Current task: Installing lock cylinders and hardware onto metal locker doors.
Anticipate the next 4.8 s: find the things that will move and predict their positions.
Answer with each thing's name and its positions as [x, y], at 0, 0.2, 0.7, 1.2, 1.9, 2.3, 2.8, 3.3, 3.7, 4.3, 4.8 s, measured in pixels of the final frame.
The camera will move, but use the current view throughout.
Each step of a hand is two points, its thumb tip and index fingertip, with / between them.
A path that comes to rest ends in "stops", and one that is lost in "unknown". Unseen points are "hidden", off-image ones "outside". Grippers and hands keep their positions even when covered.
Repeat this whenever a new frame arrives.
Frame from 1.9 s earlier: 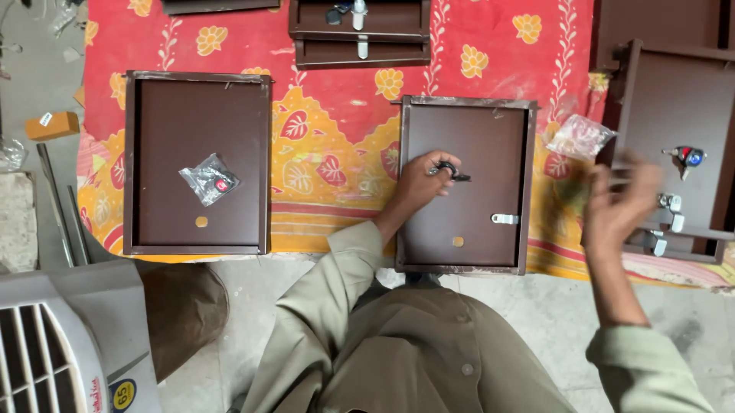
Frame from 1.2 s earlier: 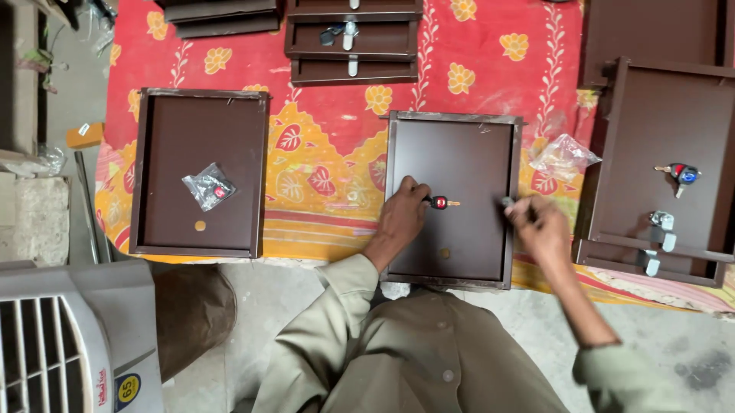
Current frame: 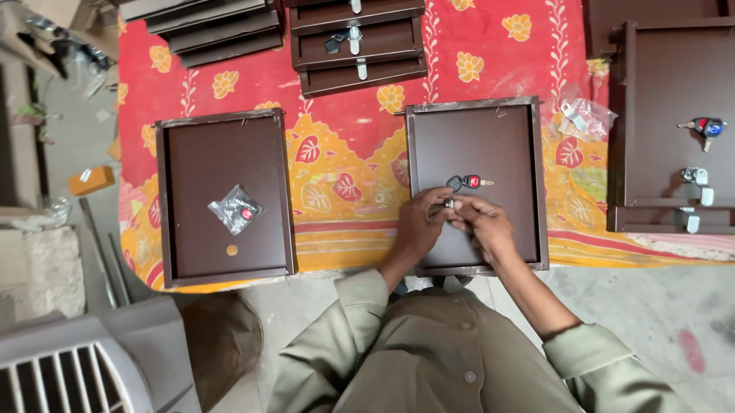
small silver lock nut: hidden hidden hidden hidden hidden hidden hidden [459, 207] [470, 212] [507, 214] [540, 215]
left hand: [445, 210]/[452, 189] [445, 213]/[452, 196] [451, 215]/[457, 206] [452, 214]/[459, 199] [451, 212]/[458, 198] [451, 212]/[458, 198] [452, 211]/[458, 198] [453, 212]/[459, 199] [453, 211]/[459, 198] [448, 218]/[455, 203] [449, 220]/[451, 206]
right hand: [458, 202]/[452, 199] [464, 206]/[456, 201] [454, 216]/[457, 204] [465, 208]/[465, 203] [466, 206]/[463, 206] [467, 205]/[463, 208] [464, 207]/[460, 207] [461, 206]/[464, 196] [466, 216]/[470, 207] [465, 220]/[459, 219] [548, 211]/[535, 209]

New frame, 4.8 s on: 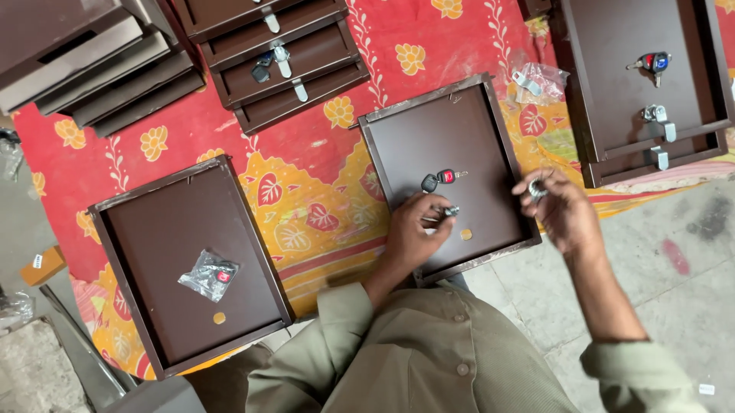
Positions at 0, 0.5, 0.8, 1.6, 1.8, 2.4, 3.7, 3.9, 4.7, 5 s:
brown metal locker door: [449, 178] [449, 178] [449, 178] [582, 117] [501, 72] [496, 54] [480, 43] [478, 40] [502, 46] [494, 51]
silver lock cylinder: [450, 211] [484, 233] [502, 245] [558, 264] [561, 222] [549, 47] outside outside [542, 27] [530, 30]
bunch of keys with black, red and blue heads: [443, 178] [447, 179] [359, 185] [335, 200] stops
small silver lock nut: [536, 188] hidden hidden hidden [591, 244] [580, 83] hidden hidden hidden hidden
left hand: [454, 221]/[451, 206] [441, 189]/[446, 177] [357, 192]/[360, 186] [512, 192]/[506, 165] [497, 67]/[518, 25] [508, 53]/[510, 5] unknown
right hand: [543, 182]/[530, 183] [492, 224]/[480, 224] [512, 251]/[496, 235] [573, 273]/[555, 253] [563, 235]/[563, 211] [553, 56]/[560, 57] [683, 89]/[690, 81] [572, 57]/outside [535, 66]/[566, 27] [532, 69]/[573, 38]

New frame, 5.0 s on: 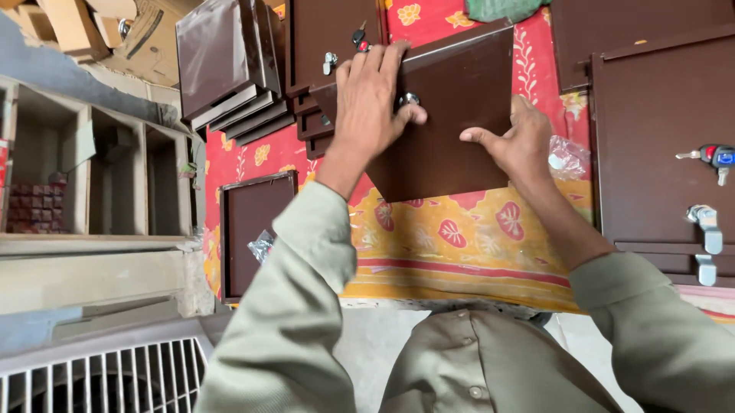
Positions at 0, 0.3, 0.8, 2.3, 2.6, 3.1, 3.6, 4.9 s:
brown metal locker door: [442, 117] [435, 117] [404, 164] [416, 215] [418, 218] [400, 222] [395, 202] [351, 198]
silver lock cylinder: [409, 101] [416, 92] [399, 164] [423, 269] [426, 269] [409, 276] [403, 255] hidden
left hand: [418, 110]/[396, 45] [393, 120]/[390, 41] [340, 321]/[261, 328] [419, 293]/[420, 290] [416, 295]/[422, 293] [407, 301]/[405, 292] [403, 257]/[407, 251] [362, 214]/[325, 183]
right hand: [460, 137]/[506, 116] [505, 78]/[524, 85] [461, 111]/[492, 120] [546, 319]/[546, 294] [503, 288]/[494, 282] [454, 253]/[444, 250] [432, 284]/[434, 271] [394, 218]/[396, 194]

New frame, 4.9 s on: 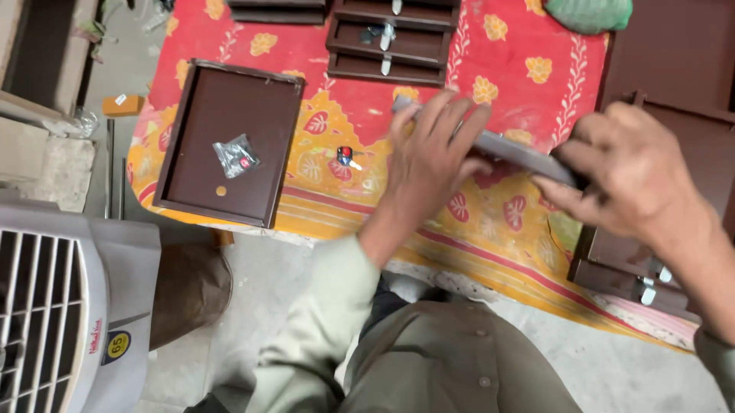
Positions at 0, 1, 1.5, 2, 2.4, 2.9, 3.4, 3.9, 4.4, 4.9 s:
brown metal locker door: [494, 147] [522, 107] [498, 114] [512, 96] [498, 101] [462, 194] [466, 193] [469, 192] [468, 191] [473, 186]
silver lock cylinder: hidden [510, 103] [512, 123] [527, 103] [514, 113] [456, 231] [458, 248] [463, 246] [466, 249] [471, 245]
small silver lock nut: hidden hidden hidden hidden hidden hidden [522, 257] [481, 245] [461, 252] [459, 252]
left hand: [487, 169]/[484, 119] [517, 130]/[505, 55] [467, 257]/[357, 236] [553, 55]/[446, 8] [436, 136]/[378, 96] [442, 248]/[466, 237] [457, 265]/[455, 252] [455, 258]/[465, 249] [459, 259]/[465, 247] [464, 258]/[471, 249]
right hand: [544, 182]/[567, 157] [548, 126]/[592, 98] [547, 147]/[579, 119] [562, 132]/[584, 108] [553, 144]/[575, 118] [491, 284]/[498, 256] [519, 266]/[508, 253] [482, 245]/[473, 240] [488, 269]/[461, 247] [475, 270]/[465, 263]

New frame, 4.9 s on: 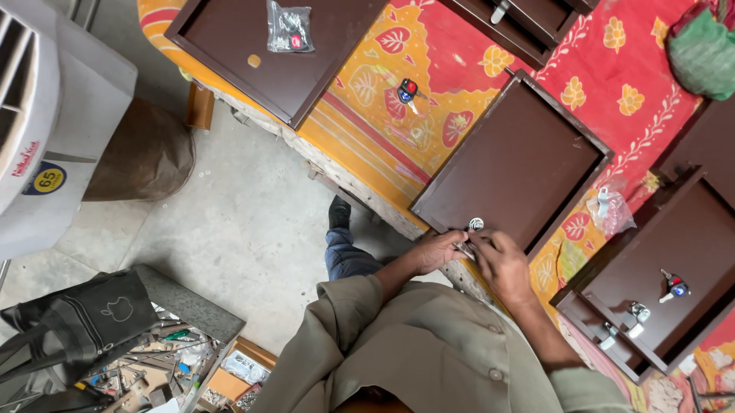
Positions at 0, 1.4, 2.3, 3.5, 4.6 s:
right hand: [481, 248]/[476, 237] [472, 238]/[471, 214] [470, 237]/[473, 220] [472, 235]/[476, 219] [472, 240]/[482, 223]

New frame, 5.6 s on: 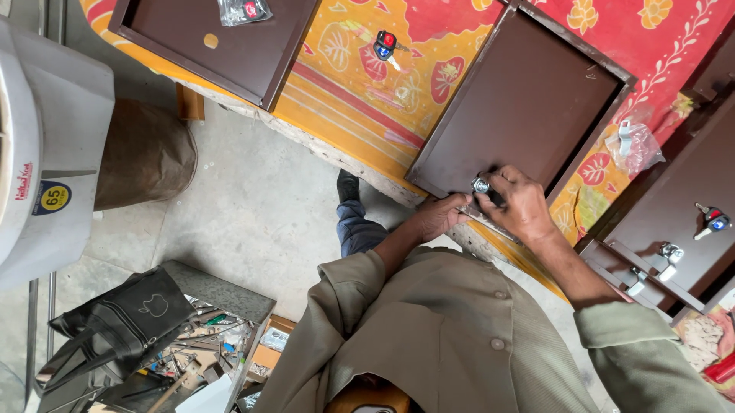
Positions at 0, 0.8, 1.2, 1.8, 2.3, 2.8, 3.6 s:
brown metal locker door: [521, 120] [520, 121] [521, 122] [520, 121] [513, 117] [514, 121] [511, 131]
silver lock cylinder: [480, 185] [480, 185] [480, 186] [479, 186] [474, 176] [479, 175] [464, 185]
left hand: [468, 197]/[476, 188] [468, 197]/[474, 191] [467, 198]/[471, 188] [465, 199]/[474, 192] [460, 191]/[466, 190] [463, 190]/[468, 188] [451, 197]/[455, 197]
right hand: [481, 197]/[483, 180] [507, 199]/[500, 188] [503, 197]/[501, 193] [492, 196]/[488, 181] [492, 187]/[493, 167] [473, 181]/[491, 185] [468, 192]/[483, 179]

